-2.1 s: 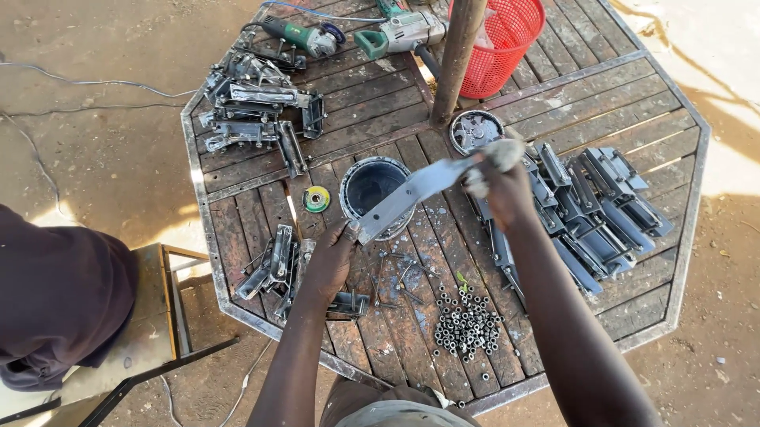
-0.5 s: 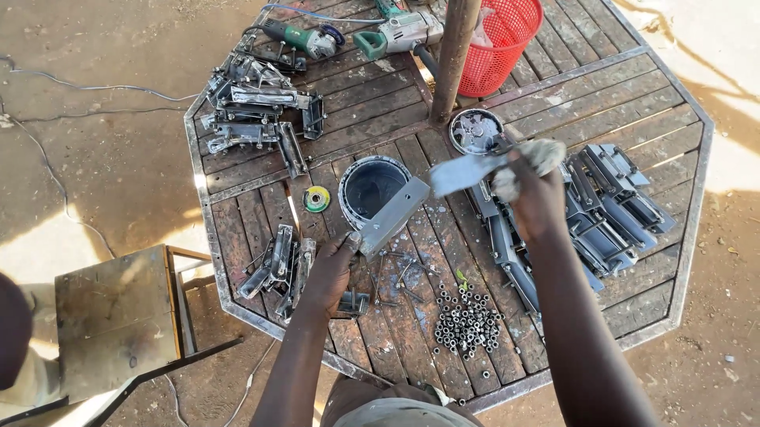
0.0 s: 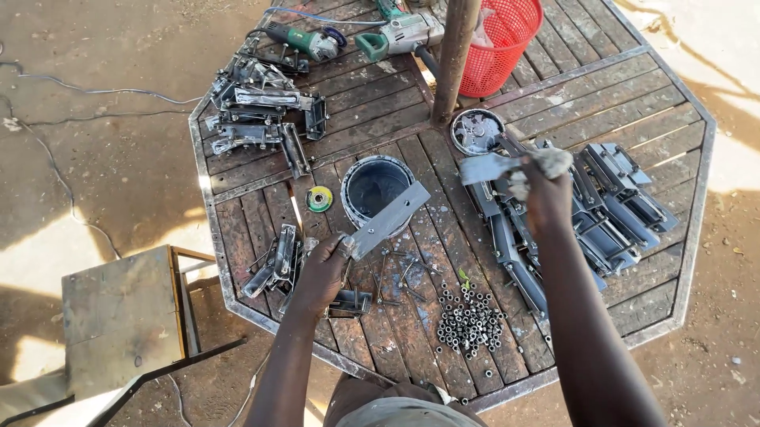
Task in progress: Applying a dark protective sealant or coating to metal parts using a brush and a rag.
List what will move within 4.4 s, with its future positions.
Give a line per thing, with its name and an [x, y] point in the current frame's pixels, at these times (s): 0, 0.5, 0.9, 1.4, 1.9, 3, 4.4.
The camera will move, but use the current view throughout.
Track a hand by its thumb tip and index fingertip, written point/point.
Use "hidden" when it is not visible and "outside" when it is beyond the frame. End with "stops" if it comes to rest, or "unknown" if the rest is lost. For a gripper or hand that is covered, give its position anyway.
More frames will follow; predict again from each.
gray metal angle bracket: [388, 221] [378, 213] [380, 224] [380, 218] [396, 219] [380, 218] [329, 219]
paintbrush with rag-wrapped handle: [508, 166] [460, 220] [395, 228] [400, 235] [383, 255] [466, 184] [416, 171]
left hand: [339, 240]/[348, 230] [350, 229]/[358, 240] [379, 234]/[373, 236] [383, 225]/[365, 230] [368, 238]/[378, 251] [349, 239]/[352, 228] [299, 244]/[308, 240]
right hand: [522, 165]/[525, 159] [442, 233]/[448, 219] [391, 235]/[385, 225] [386, 230]/[402, 232] [383, 237]/[384, 241] [480, 166]/[484, 170] [414, 163]/[422, 172]

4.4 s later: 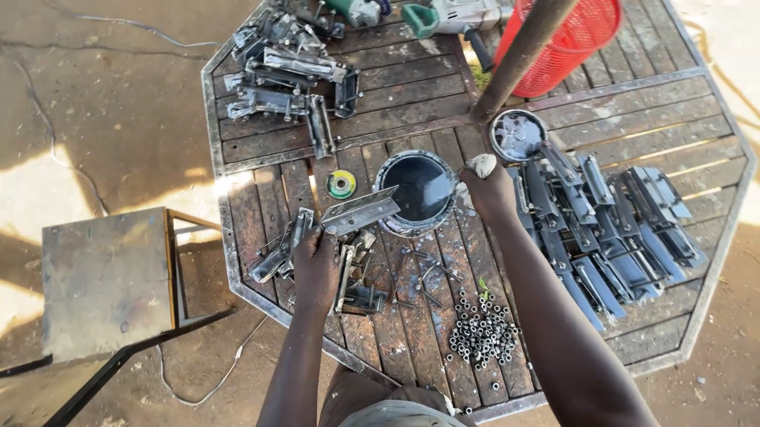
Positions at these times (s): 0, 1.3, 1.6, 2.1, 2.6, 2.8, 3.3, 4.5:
gray metal angle bracket: [360, 212] [423, 207] [418, 215] stops
paintbrush with rag-wrapped handle: [465, 177] [496, 206] [515, 204] [544, 218] [480, 264] [467, 268] [458, 249] [441, 257]
left hand: [325, 236]/[333, 231] [386, 227]/[387, 222] [384, 229]/[385, 227] [381, 230]/[378, 227] [388, 232]/[389, 234] [392, 237]/[397, 242] [382, 236]/[394, 239] [377, 244]/[391, 251]
right hand: [466, 168]/[472, 179] [501, 203]/[504, 195] [527, 197]/[526, 194] [552, 220]/[550, 225] [496, 274]/[484, 249] [477, 279]/[460, 258] [458, 261]/[460, 242] [436, 273]/[438, 256]

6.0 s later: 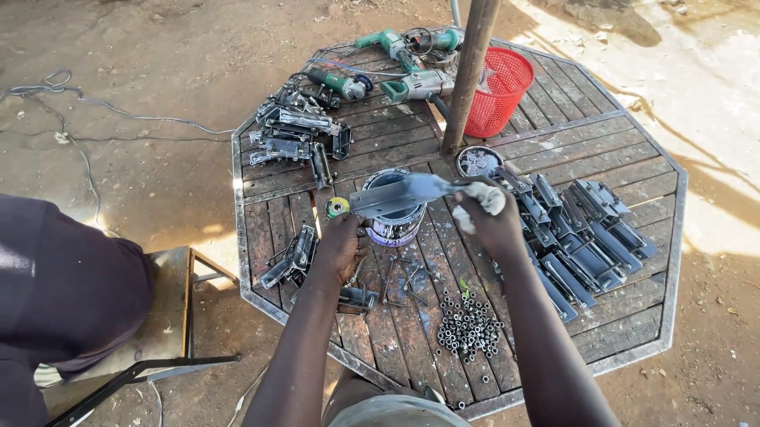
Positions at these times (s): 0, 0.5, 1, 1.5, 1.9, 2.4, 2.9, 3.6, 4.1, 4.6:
gray metal angle bracket: [389, 198] [388, 195] [392, 203] [400, 205] [396, 206] [398, 206] [415, 231] [425, 230] [388, 203] [374, 203]
paintbrush with rag-wrapped handle: [451, 189] [462, 183] [441, 196] [448, 198] [493, 199] [483, 206] [488, 206] [492, 209] [521, 240] [472, 231]
left hand: [361, 219]/[371, 222] [359, 217]/[369, 215] [369, 214]/[375, 210] [373, 210]/[379, 206] [355, 214]/[353, 207] [359, 214]/[361, 206] [369, 231]/[378, 219] [382, 230]/[387, 227] [346, 222]/[356, 230] [375, 254]/[365, 256]
right hand: [453, 197]/[454, 184] [468, 189]/[472, 179] [449, 189]/[448, 193] [456, 196]/[458, 189] [502, 197]/[501, 193] [492, 204]/[497, 202] [509, 203]/[511, 199] [512, 202]/[515, 197] [533, 237]/[536, 236] [478, 242]/[475, 230]

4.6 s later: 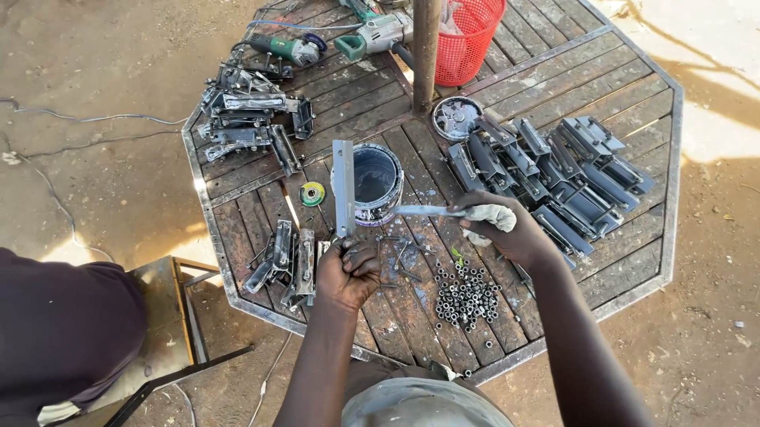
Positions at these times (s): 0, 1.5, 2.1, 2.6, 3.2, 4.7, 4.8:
gray metal angle bracket: [343, 190] [370, 181] [347, 198] [348, 189] [340, 192] [370, 217] [375, 219]
paintbrush with rag-wrapped handle: [451, 212] [440, 150] [420, 171] [392, 162] [383, 166] stops
left hand: [354, 245]/[344, 250] [364, 239]/[358, 240] [341, 245]/[337, 249] [344, 228]/[343, 234] [336, 230]/[335, 234] [357, 252]/[359, 260] [363, 253]/[365, 260]
right hand: [459, 225]/[454, 212] [447, 150]/[444, 139] [436, 168]/[428, 164] [395, 182]/[404, 163] [405, 191]/[411, 173] [437, 275]/[438, 272] [446, 271]/[442, 273]

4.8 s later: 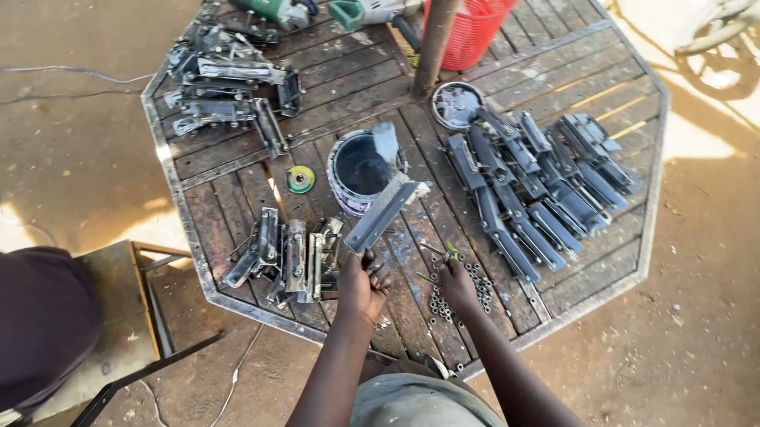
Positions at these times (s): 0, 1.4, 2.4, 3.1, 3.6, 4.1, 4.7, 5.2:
gray metal angle bracket: [380, 213] [398, 176] [423, 186] [398, 180] [392, 182] [381, 187] [371, 185] [366, 189]
long steel bolt: [432, 249] [444, 173] [445, 180] [412, 159] [412, 164] [398, 167] [382, 170] hidden
long steel bolt: [426, 279] [423, 219] [413, 211] [373, 186] [370, 182] [385, 180] [357, 209] hidden
left hand: [366, 249]/[369, 258] [389, 230]/[380, 235] [401, 232]/[396, 241] [375, 217]/[365, 227] [364, 208]/[353, 214] [366, 202]/[361, 210] [333, 147]/[332, 175] [366, 199]/[355, 220]
right hand: [445, 265]/[440, 268] [463, 201]/[446, 195] [463, 201]/[461, 193] [422, 200]/[428, 186] [431, 196]/[433, 189] [380, 170]/[372, 149] [379, 176]/[388, 191] [370, 195]/[360, 209]

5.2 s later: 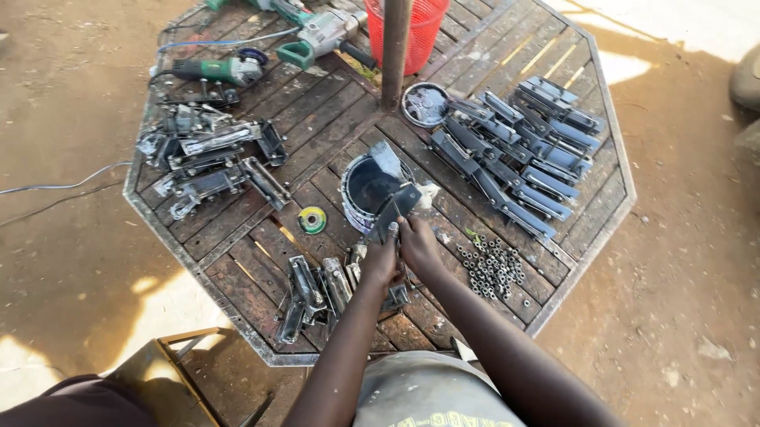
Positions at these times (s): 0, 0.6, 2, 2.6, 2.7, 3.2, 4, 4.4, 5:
gray metal angle bracket: [395, 212] [365, 211] [341, 231] [326, 227] [328, 227] [325, 225] [339, 232] [343, 226] [345, 221]
paintbrush with rag-wrapped handle: [400, 173] [400, 173] [403, 177] [394, 177] [394, 174] [401, 173] [421, 218] [432, 225] [427, 235]
long steel bolt: hidden hidden hidden [310, 216] [312, 215] [310, 214] [324, 218] [331, 212] [339, 206]
long steel bolt: hidden hidden hidden [348, 233] [351, 231] [347, 230] [362, 236] [370, 233] [373, 228]
left hand: [402, 222]/[391, 244] [371, 224]/[364, 236] [350, 234]/[305, 243] [353, 239]/[294, 238] [354, 242]/[297, 237] [355, 246]/[298, 235] [371, 252]/[309, 236] [376, 250]/[313, 230] [377, 244]/[320, 224]
right hand: [403, 217]/[396, 233] [375, 195]/[398, 225] [408, 199]/[421, 190] [397, 166]/[404, 161] [393, 168]/[401, 162] [404, 169]/[411, 163] [450, 198]/[450, 199] [460, 204]/[460, 209] [462, 217]/[455, 218]

